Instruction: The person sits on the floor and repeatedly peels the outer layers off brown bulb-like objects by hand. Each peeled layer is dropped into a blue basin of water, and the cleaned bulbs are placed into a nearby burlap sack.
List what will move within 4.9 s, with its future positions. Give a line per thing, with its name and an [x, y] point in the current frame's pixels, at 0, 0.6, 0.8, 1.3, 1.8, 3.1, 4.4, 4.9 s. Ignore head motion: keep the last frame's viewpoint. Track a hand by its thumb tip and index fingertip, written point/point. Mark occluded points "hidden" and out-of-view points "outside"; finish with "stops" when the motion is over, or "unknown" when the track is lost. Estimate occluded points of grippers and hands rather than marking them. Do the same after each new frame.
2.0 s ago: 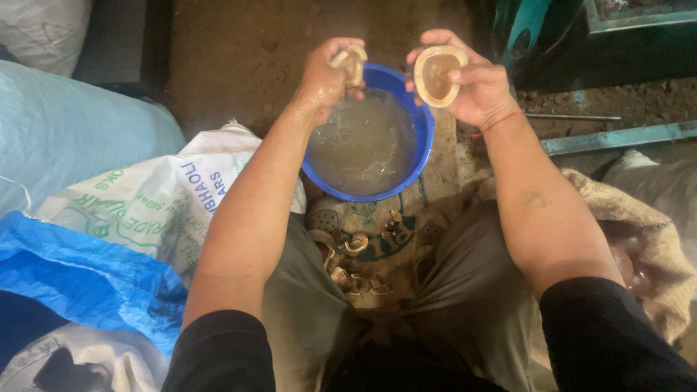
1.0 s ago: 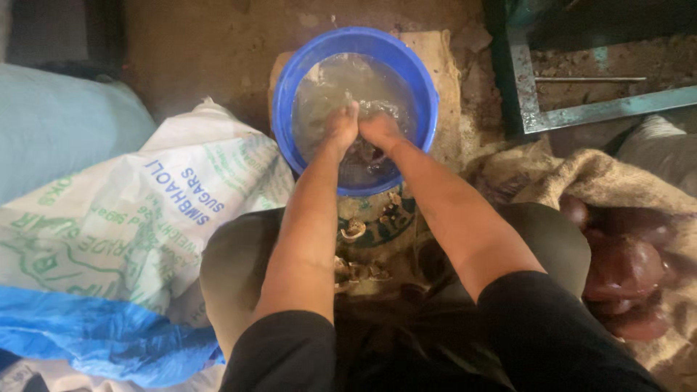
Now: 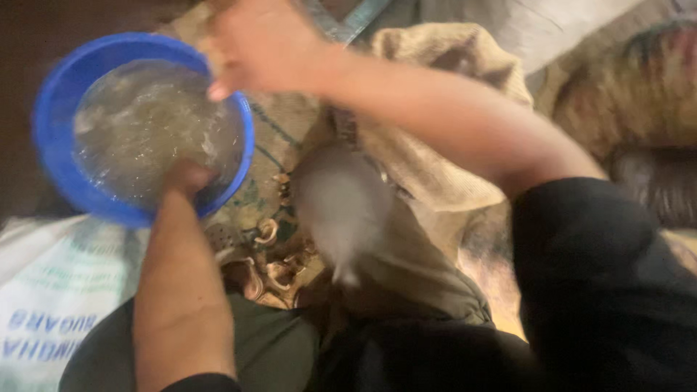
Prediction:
brown hollow pod shell: hidden hidden hidden [122, 130] [62, 51] [58, 79] [81, 72] [119, 95]
left hand: [211, 170]/[199, 157] [167, 151]/[154, 135] [159, 152]/[145, 134] [109, 124]/[106, 112] [49, 86]/[48, 70] [51, 77]/[57, 94] [77, 65]/[92, 81] [111, 90]/[117, 89]
right hand: [222, 98]/[225, 55] [451, 103]/[454, 77] [407, 122]/[399, 109] [219, 109]/[187, 64] [84, 49]/[81, 50] [82, 108]/[35, 60] [82, 77]/[75, 77] [114, 87]/[109, 63]

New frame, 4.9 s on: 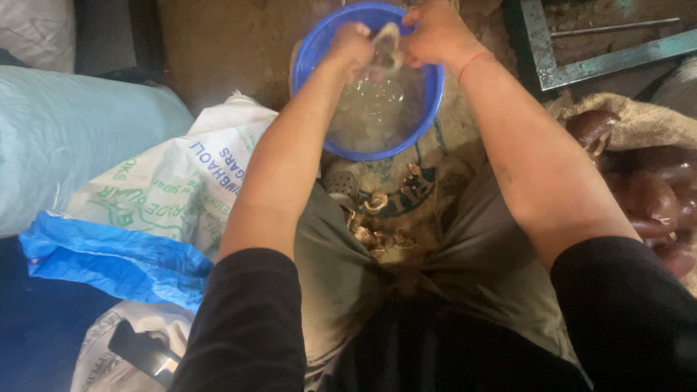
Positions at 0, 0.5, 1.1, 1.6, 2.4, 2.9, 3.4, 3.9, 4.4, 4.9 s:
brown hollow pod shell: [386, 49] [379, 43] [371, 35] [371, 31] [374, 48] [366, 60] [358, 71] [466, 124] [600, 190] [604, 186]
left hand: [377, 44]/[379, 46] [363, 116]/[362, 116] [361, 44]/[371, 43] [367, 21]/[361, 42] [367, 46]/[365, 45] [368, 128]/[367, 127] [355, 91]/[365, 74] [358, 139]/[356, 120] [357, 146]/[352, 134] [356, 145]/[351, 138]

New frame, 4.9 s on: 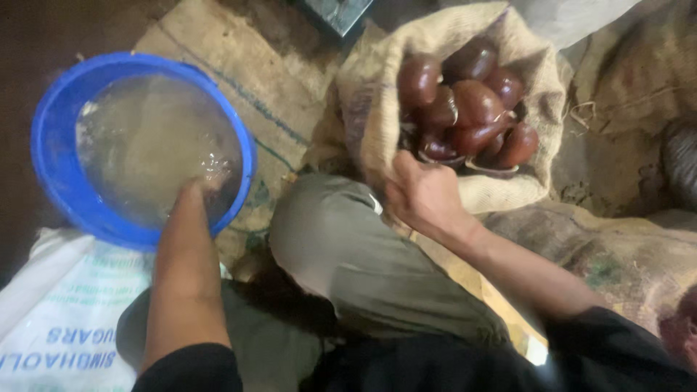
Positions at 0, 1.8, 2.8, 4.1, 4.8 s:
brown hollow pod shell: hidden [175, 156] [124, 149] [93, 169] [90, 168]
burlap sack of pods: [452, 109] [398, 185] stops
left hand: [219, 184]/[210, 177] [191, 161]/[172, 144] [108, 152]/[98, 144] [14, 172]/[74, 131] [19, 165]/[62, 124]

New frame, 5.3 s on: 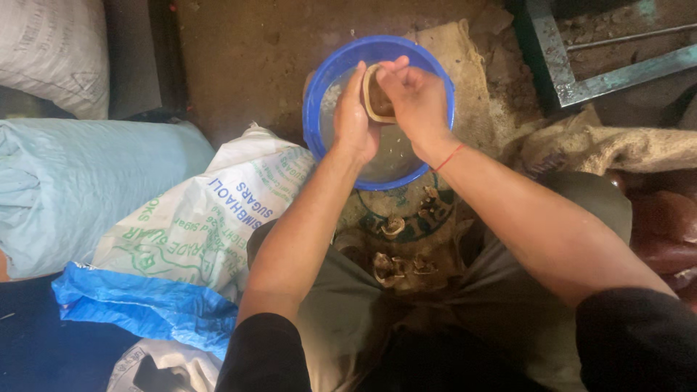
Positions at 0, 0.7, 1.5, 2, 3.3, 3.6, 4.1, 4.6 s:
brown hollow pod shell: [379, 94] [370, 82] [383, 84] [391, 95] [383, 110] [381, 112] [371, 111] [367, 118]
left hand: [358, 66]/[389, 66] [342, 61]/[364, 52] [353, 45]/[392, 57] [362, 54]/[391, 70] [342, 59]/[396, 81] [338, 64]/[394, 88] [349, 73]/[376, 89] [350, 83]/[369, 92]
right hand: [382, 78]/[381, 87] [386, 90]/[373, 81] [389, 87]/[390, 101] [396, 91]/[390, 105] [384, 100]/[379, 99] [380, 104]/[378, 109] [372, 104]/[378, 123] [372, 106]/[375, 106]

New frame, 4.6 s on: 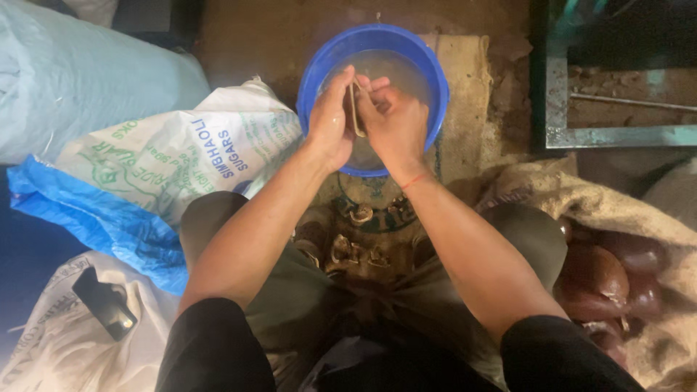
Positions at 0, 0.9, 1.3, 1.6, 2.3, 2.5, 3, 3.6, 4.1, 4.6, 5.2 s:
brown hollow pod shell: [356, 108] [374, 100] [370, 106] [365, 109] [369, 112] [369, 112] [375, 107] [367, 103] [371, 106] [388, 135] [397, 144]
left hand: [348, 70]/[364, 84] [362, 63]/[394, 75] [326, 53]/[375, 82] [328, 52]/[373, 92] [334, 47]/[380, 101] [332, 45]/[379, 100] [352, 50]/[377, 82] [362, 69]/[392, 81] [363, 75]/[407, 77] [403, 127]/[394, 112] [396, 136]/[394, 132]
right hand: [364, 99]/[368, 99] [388, 98]/[393, 112] [385, 107]/[382, 124] [376, 114]/[383, 116] [365, 111]/[366, 104] [363, 117]/[364, 105] [382, 99]/[387, 98] [383, 102]/[387, 100] [379, 101]/[390, 99] [617, 26]/[581, 33] [524, 50]/[525, 44]

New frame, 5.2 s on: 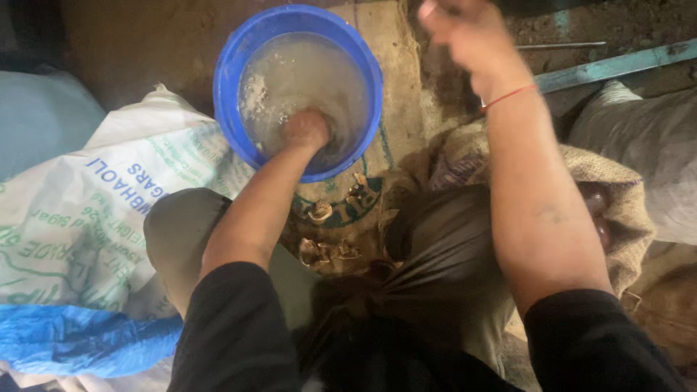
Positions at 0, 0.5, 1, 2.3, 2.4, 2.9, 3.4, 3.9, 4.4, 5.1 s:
brown hollow pod shell: [325, 133] [308, 80] hidden hidden hidden hidden hidden hidden hidden hidden
brown hollow pod shell: hidden hidden hidden [325, 80] [338, 80] [336, 49] [367, 32] [343, 72] [350, 111] [332, 84]
left hand: [320, 124]/[318, 120] [314, 94]/[310, 68] [326, 125]/[333, 106] [308, 48]/[324, 53] [303, 52]/[327, 61] [335, 53]/[330, 33] [341, 58]/[353, 32] [330, 75]/[324, 84] [308, 125]/[310, 124] [315, 90]/[318, 82]
right hand: [430, 20]/[429, 12] [322, 87]/[309, 61] unknown

